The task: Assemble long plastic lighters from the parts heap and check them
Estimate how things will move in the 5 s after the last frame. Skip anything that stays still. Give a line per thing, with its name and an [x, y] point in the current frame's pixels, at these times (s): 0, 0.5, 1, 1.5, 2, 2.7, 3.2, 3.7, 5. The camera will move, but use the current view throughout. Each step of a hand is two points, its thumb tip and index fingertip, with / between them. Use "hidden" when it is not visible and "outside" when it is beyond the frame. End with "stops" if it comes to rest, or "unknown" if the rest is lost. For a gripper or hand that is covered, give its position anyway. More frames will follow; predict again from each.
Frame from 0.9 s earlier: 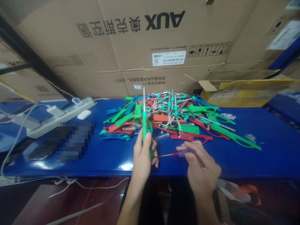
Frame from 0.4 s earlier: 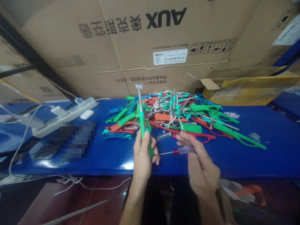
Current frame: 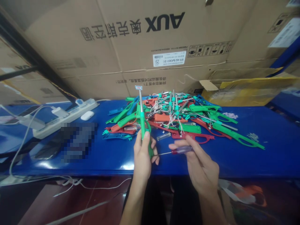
right hand: [184, 152]/[185, 138] [182, 147]/[184, 139] [182, 149]/[183, 142] [179, 151]/[181, 148] [184, 148]/[183, 133] [185, 152]/[183, 138] [183, 151]/[181, 139] [185, 153]/[183, 137] [184, 153]/[181, 140]

